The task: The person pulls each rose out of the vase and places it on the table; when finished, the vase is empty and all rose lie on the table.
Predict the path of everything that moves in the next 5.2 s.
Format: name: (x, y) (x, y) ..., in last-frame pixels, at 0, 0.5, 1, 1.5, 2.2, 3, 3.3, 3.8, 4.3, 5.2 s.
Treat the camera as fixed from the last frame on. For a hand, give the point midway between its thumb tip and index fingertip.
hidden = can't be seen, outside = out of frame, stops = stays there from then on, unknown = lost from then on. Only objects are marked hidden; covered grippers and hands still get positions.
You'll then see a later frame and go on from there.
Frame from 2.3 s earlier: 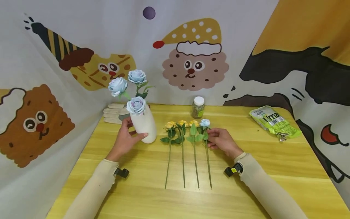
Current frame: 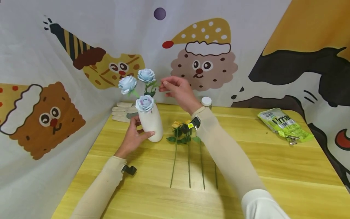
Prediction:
light blue rose: (147, 83) (147, 83) (142, 85) (143, 85) (154, 74) (182, 74) (197, 77) (224, 90) (222, 105) (229, 125)
right hand: (162, 82) (153, 86) (145, 89) (146, 91) (153, 75) (181, 69) (195, 73) (223, 83) (222, 105) (231, 125)

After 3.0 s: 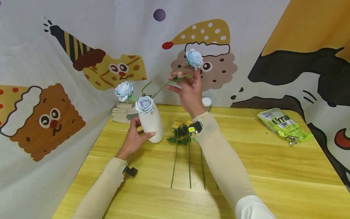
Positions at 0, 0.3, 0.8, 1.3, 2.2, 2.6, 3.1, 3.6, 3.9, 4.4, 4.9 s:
light blue rose: (182, 74) (196, 77) (224, 90) (222, 105) (228, 125) (230, 130) (227, 134) stops
right hand: (181, 70) (195, 73) (222, 83) (222, 105) (231, 125) (232, 129) (228, 134) (227, 133) (227, 134) (229, 132) (232, 125)

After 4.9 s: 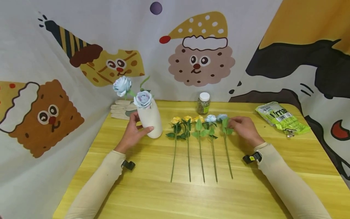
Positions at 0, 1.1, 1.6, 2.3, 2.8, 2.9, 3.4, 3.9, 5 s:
right hand: (230, 120) (212, 103) (192, 96) (156, 100) (148, 106) (149, 105) (147, 104) (145, 100) (142, 103)

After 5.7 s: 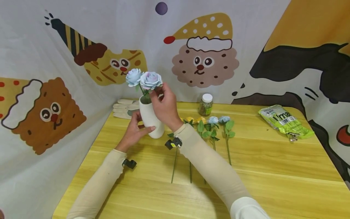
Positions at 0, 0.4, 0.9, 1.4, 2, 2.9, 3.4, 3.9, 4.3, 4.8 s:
light blue rose with pink tinge: (150, 85) (165, 82) (170, 77) (195, 67) (226, 71) (242, 88) (245, 104) (245, 118) (244, 126) (242, 130)
right hand: (152, 89) (166, 79) (173, 73) (197, 65) (225, 70) (242, 87) (247, 101) (246, 113) (245, 119) (244, 124)

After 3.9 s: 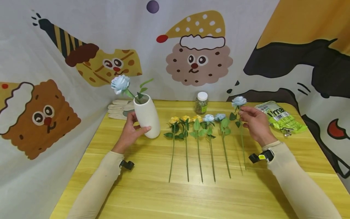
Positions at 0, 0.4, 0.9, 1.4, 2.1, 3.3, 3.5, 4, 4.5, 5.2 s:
light blue rose with pink tinge: (239, 116) (238, 124) (237, 127) (235, 129) (236, 130) (233, 131) stops
right hand: (241, 110) (240, 117) (239, 121) (237, 124) (241, 125) (243, 117) (239, 114) (217, 105) (185, 101) (138, 96)

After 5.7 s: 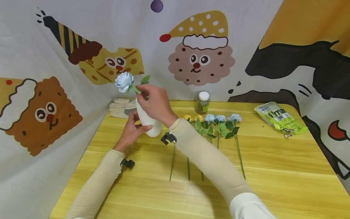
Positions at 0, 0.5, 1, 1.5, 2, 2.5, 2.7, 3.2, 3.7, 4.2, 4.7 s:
light blue rose: (127, 85) (132, 81) (139, 71) (164, 64) (196, 66) (218, 74) (225, 78) (237, 93) (250, 110) (255, 122) (249, 132)
right hand: (136, 91) (135, 89) (140, 78) (163, 69) (195, 69) (218, 74) (225, 79) (239, 93) (252, 108) (257, 119) (252, 129)

